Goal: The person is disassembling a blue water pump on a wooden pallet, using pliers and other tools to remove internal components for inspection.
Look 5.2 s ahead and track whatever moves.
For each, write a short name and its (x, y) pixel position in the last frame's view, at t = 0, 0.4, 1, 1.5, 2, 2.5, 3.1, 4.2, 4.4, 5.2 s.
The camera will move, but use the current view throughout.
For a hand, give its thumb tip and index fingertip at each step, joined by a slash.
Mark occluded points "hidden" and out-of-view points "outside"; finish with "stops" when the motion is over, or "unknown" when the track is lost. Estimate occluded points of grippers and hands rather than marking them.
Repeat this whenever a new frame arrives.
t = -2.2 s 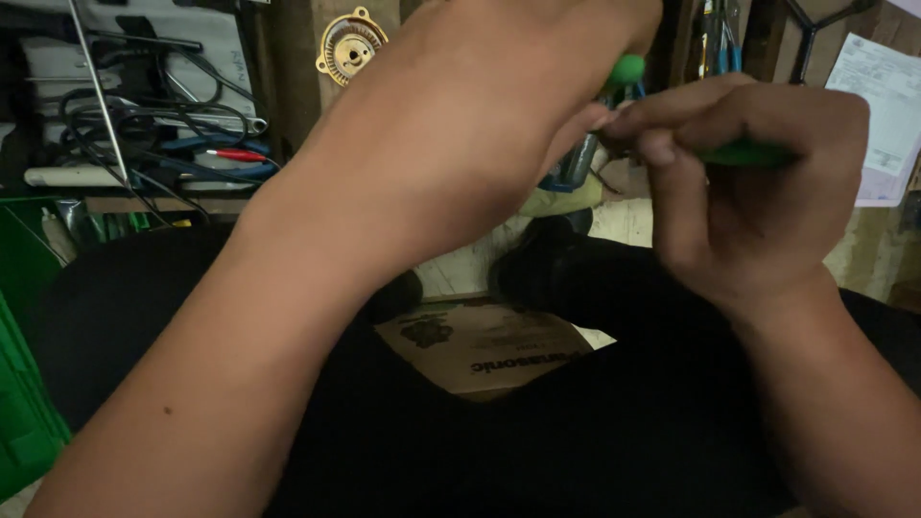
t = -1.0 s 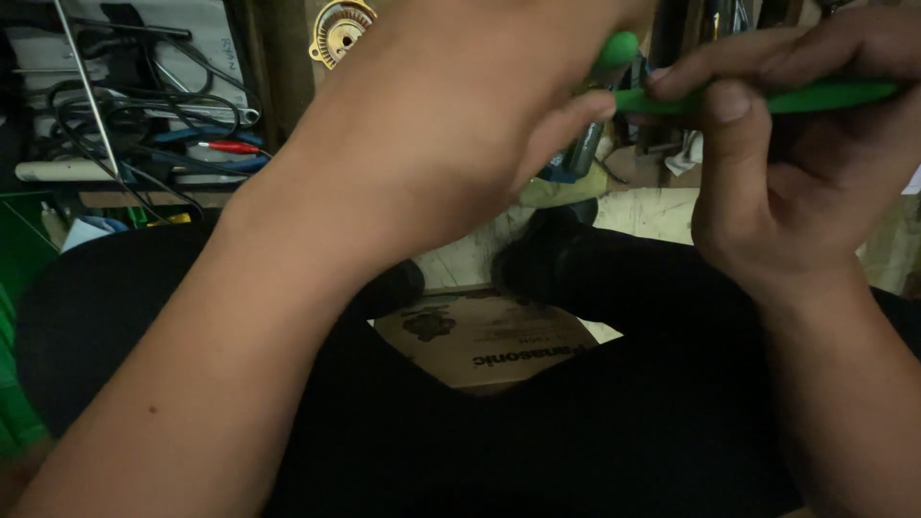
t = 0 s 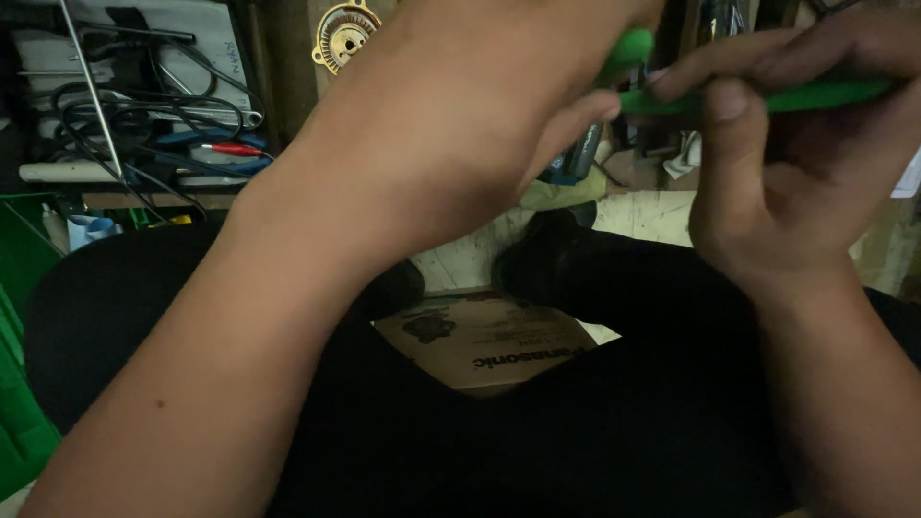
green-handled snap ring pliers: (633, 102) (634, 104) (624, 116) (646, 108) (634, 110) (612, 105) (618, 107) (658, 61) (665, 44) outside
left hand: (602, 101)/(615, 42) (599, 104)/(627, 22) (588, 119)/(625, 29) (624, 113)/(654, 42) (598, 99)/(619, 26) (579, 97)/(580, 54) (593, 94)/(602, 31) (626, 63)/(627, 3) (631, 52)/(621, 10) outside
right hand: (724, 75)/(798, 52) (728, 80)/(795, 65) (698, 111)/(781, 100) (727, 91)/(805, 83) (725, 94)/(797, 82) (686, 93)/(775, 81) (692, 88)/(778, 82) (726, 81)/(786, 88) (736, 73)/(795, 103) outside

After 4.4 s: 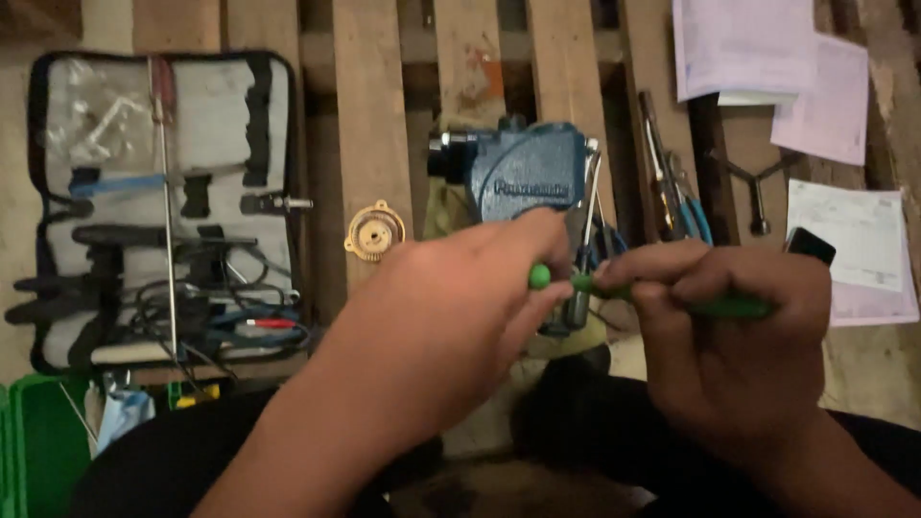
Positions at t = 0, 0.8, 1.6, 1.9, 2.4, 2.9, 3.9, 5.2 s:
green-handled snap ring pliers: (583, 282) (602, 226) (583, 222) (584, 219) (583, 223) (582, 216) (583, 200) (639, 206)
left hand: (556, 297)/(543, 271) (570, 223)/(562, 190) (545, 212)/(536, 178) (546, 207)/(541, 172) (540, 208)/(533, 190) (553, 208)/(543, 179) (497, 221)/(525, 190) (523, 183)/(542, 159)
right hand: (645, 291)/(690, 316) (671, 192)/(736, 180) (646, 190)/(700, 177) (652, 183)/(702, 170) (649, 193)/(703, 190) (655, 185)/(708, 181) (677, 169)/(740, 173) (798, 192)/(864, 156)

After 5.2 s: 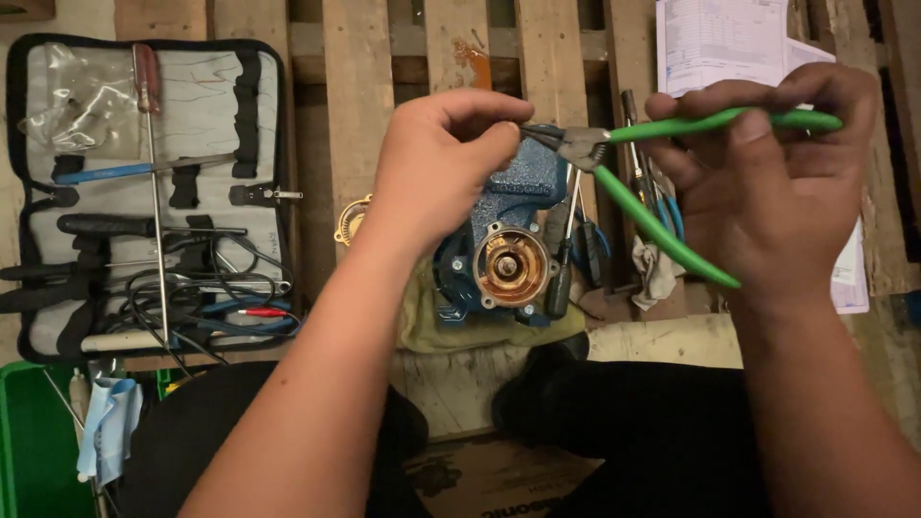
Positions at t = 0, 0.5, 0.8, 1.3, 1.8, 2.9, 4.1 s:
green-handled snap ring pliers: (612, 152) (638, 157) (618, 166) (601, 195) (602, 197) (650, 207) (650, 208)
left hand: (508, 137)/(525, 116) (537, 128)/(548, 106) (527, 131)/(543, 110) (555, 146)/(567, 133) (537, 141)/(548, 118) (515, 171)/(508, 176) (484, 147)/(494, 127)
right hand: (744, 128)/(796, 95) (750, 123)/(761, 108) (711, 150)/(735, 157) (584, 288)/(629, 178) (615, 275)/(629, 178) (680, 292)/(681, 204) (677, 282)/(687, 211)

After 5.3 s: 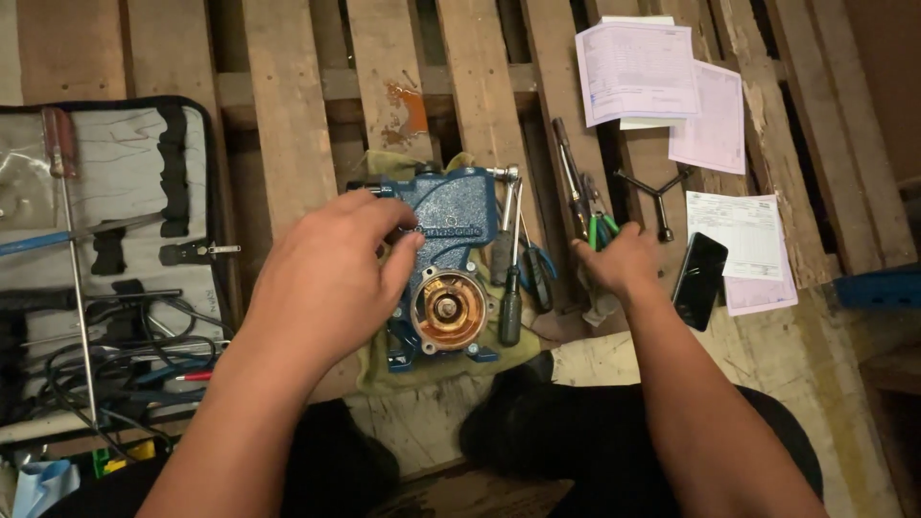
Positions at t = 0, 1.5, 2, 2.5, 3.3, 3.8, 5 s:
green-handled snap ring pliers: (597, 216) (500, 105) (463, 146) (464, 134) (472, 144) stops
left hand: (407, 240)/(402, 226) (397, 243)/(385, 238) (399, 247)/(387, 239) (398, 238)/(386, 232) (441, 327)/(443, 308) (450, 314)/(449, 302) (383, 265)/(370, 252)
right hand: (579, 242)/(628, 238) (508, 136)/(519, 97) (492, 158)/(466, 127) (505, 126)/(502, 89) (577, 295)/(581, 295) (573, 275)/(577, 277) (527, 287)/(550, 262)

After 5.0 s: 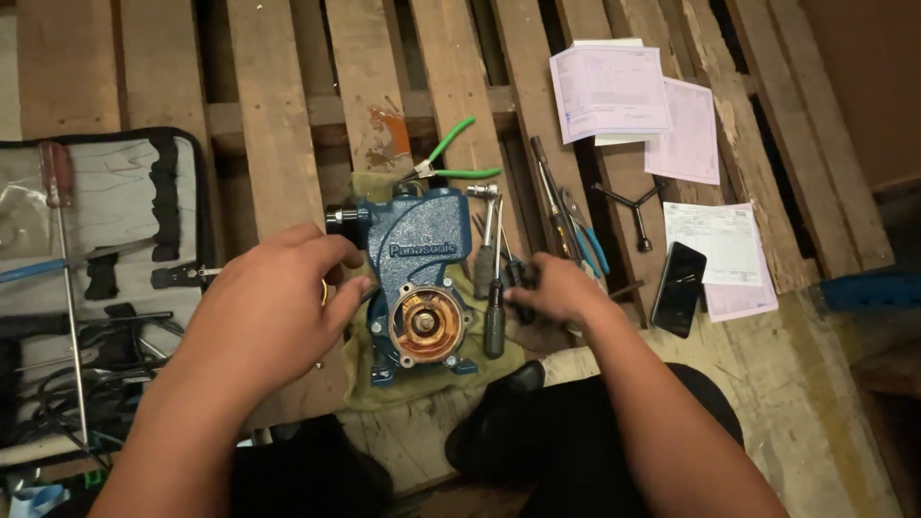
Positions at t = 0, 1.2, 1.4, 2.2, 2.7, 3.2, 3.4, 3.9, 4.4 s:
black-handled screwdriver: (514, 270) (509, 256) (571, 170) (280, 207) (297, 218) (296, 213) (300, 215) (280, 213) (280, 213)
dark gray-handled screwdriver: (495, 295) (495, 295) (495, 295) (495, 295) (502, 306) (548, 268) (557, 245) (530, 255) (537, 260)
blue-handled long-nose pliers: (513, 266) (513, 266) (513, 266) (513, 266) (513, 266) (513, 266) (513, 266) (513, 266) (532, 258)
left hand: (356, 285)/(345, 273) (345, 283)/(344, 265) (362, 267)/(363, 218) (290, 231)/(269, 205) (310, 243)/(272, 214) (314, 238)/(269, 212) (321, 239)/(282, 211) (577, 422)/(556, 405) (531, 301)/(515, 272)
right hand: (511, 299)/(534, 273) (504, 254)/(519, 250) (549, 227)/(552, 190) (536, 293)/(539, 287) (487, 342)/(520, 337) (518, 300)/(547, 287) (529, 286)/(554, 260) (524, 286)/(542, 261) (534, 289)/(544, 278)

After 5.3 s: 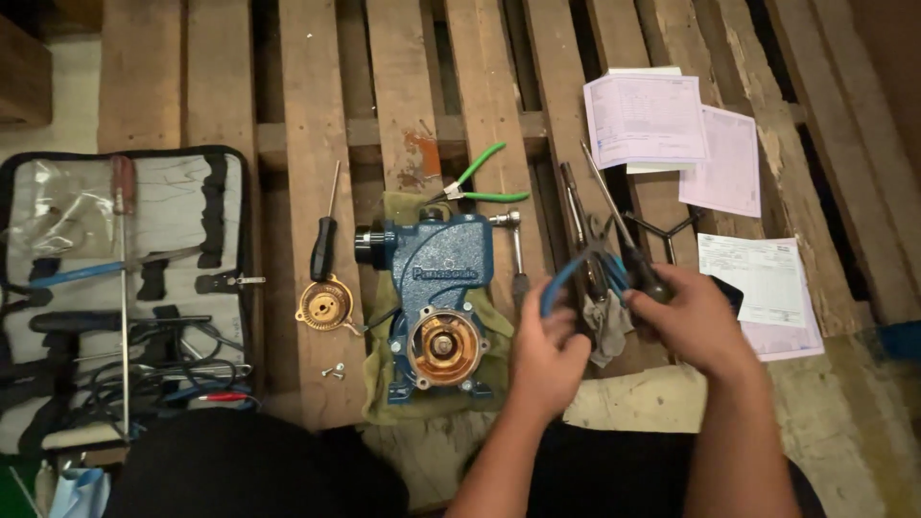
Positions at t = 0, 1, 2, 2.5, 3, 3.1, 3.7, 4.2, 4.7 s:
dark gray-handled screwdriver: (636, 260) (546, 283) (543, 283) (541, 292) (496, 289) stops
blue-handled long-nose pliers: (587, 259) (388, 319) (409, 332) (410, 331) (444, 348) (460, 350) (483, 312) (516, 354) (533, 346)
left hand: (579, 345)/(543, 286) (369, 333)/(389, 304) (396, 340)/(422, 330) (393, 341)/(421, 330) (433, 317)/(458, 339) (450, 323)/(478, 343) (474, 318)/(495, 301) (533, 348)/(535, 351) (435, 252)/(442, 247)
right hand: (630, 304)/(630, 295) (548, 315)/(561, 297) (548, 310)/(563, 287) (553, 296)/(572, 276) (485, 397)/(451, 355) (516, 371)/(485, 328) (529, 352)/(538, 322) (571, 385)/(554, 352) (573, 390)/(601, 373)

